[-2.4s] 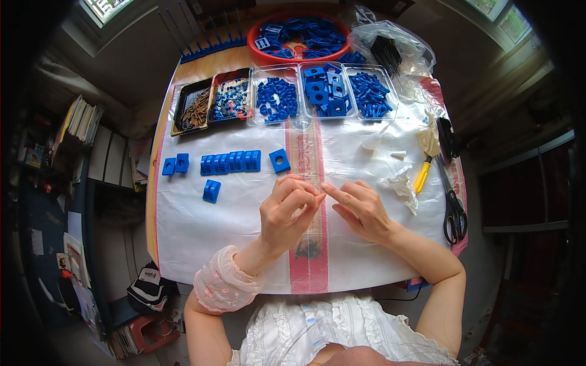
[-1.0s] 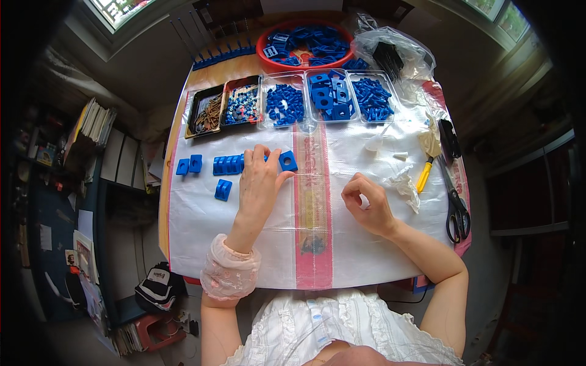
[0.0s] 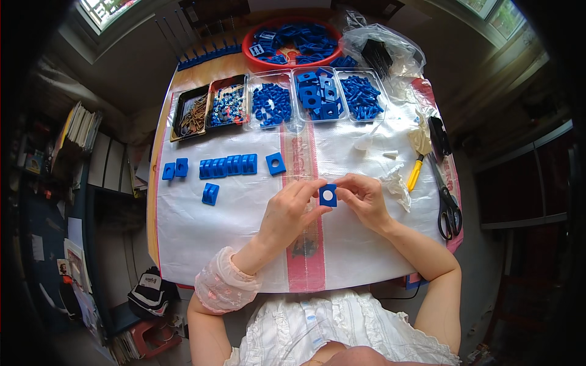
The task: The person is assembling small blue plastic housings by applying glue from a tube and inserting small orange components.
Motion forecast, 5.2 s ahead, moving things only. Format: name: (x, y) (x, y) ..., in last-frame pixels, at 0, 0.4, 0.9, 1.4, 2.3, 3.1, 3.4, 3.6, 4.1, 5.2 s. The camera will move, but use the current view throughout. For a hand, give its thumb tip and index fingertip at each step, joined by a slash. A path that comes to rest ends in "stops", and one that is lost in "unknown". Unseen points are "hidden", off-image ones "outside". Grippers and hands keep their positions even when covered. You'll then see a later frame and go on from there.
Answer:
blue plastic housing with round hole: (328, 195) (333, 194) (331, 198) (323, 193) (321, 185) (317, 182) (316, 181) (317, 182) (319, 183) hidden
small white glue bottle: (363, 143) (363, 143) (363, 143) (363, 143) (386, 145) (397, 159) (397, 169) (396, 170) (394, 171) hidden
left hand: (324, 208)/(325, 181) (318, 192)/(327, 196) (321, 197)/(336, 198) (314, 190)/(332, 189) (310, 182)/(333, 181) (307, 179)/(323, 186) stops
right hand: (338, 189)/(333, 187) (342, 188)/(337, 190) (338, 189)/(335, 193) (411, 138)/(410, 138) (379, 152)/(381, 140) (404, 153)/(400, 156) (399, 162)/(399, 166) stops

